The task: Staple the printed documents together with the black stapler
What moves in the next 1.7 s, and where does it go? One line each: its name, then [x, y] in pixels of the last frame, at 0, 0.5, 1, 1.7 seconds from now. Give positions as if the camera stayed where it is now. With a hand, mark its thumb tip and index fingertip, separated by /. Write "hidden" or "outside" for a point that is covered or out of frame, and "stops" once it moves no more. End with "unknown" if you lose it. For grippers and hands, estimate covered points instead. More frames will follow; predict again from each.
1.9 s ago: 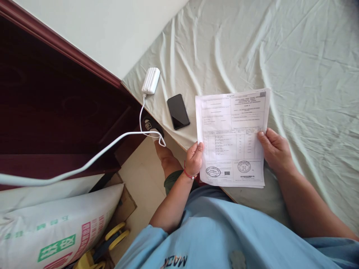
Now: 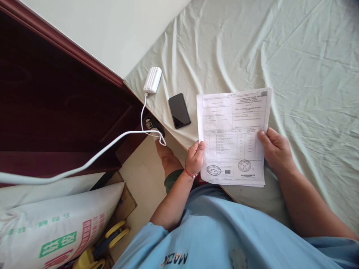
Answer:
stack of printed documents: [233, 138] [236, 135] [238, 134] [240, 137]
left hand: [203, 143]/[209, 141] [207, 146]/[209, 140] [209, 146]/[213, 147] [212, 147]/[215, 146]

